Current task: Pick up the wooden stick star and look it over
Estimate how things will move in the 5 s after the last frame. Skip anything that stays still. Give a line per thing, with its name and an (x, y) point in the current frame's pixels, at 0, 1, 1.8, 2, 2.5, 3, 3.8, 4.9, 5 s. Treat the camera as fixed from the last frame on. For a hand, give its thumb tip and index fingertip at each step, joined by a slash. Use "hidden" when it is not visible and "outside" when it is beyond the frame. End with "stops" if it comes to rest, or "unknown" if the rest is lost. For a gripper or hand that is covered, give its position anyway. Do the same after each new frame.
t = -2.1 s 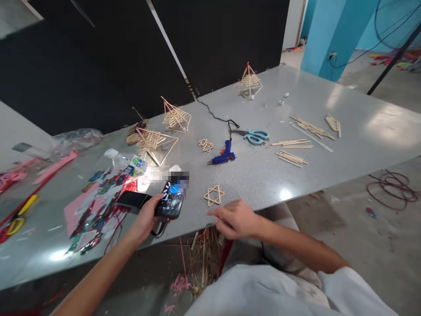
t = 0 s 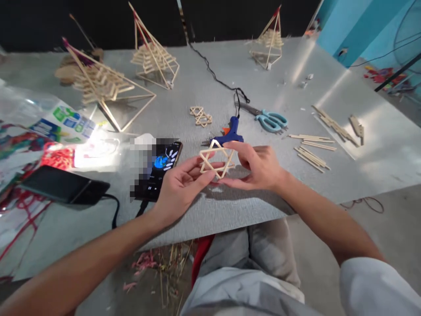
large wooden stick star: (216, 161) (219, 161) (214, 168) (209, 159) (214, 169) (221, 150) (208, 143) (212, 137) (212, 137)
left hand: (217, 171)/(217, 156) (211, 169)/(204, 148) (222, 186)/(204, 141) (216, 171)/(197, 134) (215, 176)/(209, 133) (212, 158)/(208, 150) (190, 137)/(185, 129) (201, 150)/(201, 150) (201, 151)/(200, 150)
right hand: (220, 182)/(225, 146) (226, 152)/(231, 160) (224, 182)/(216, 175) (220, 185)/(209, 176) (222, 155)/(231, 161) (235, 131)/(232, 142) (224, 155)/(226, 159) (231, 144)/(229, 147) (231, 144)/(230, 147)

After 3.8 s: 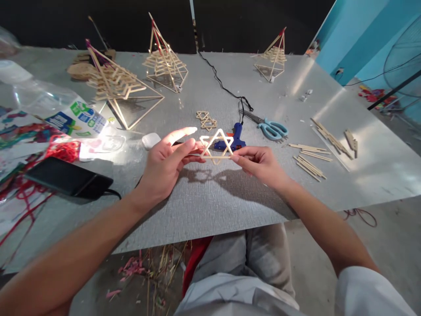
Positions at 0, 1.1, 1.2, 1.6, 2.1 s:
left hand: (200, 138)/(194, 131) (208, 152)/(207, 152) stops
right hand: (230, 157)/(230, 162) (237, 148)/(234, 151) stops

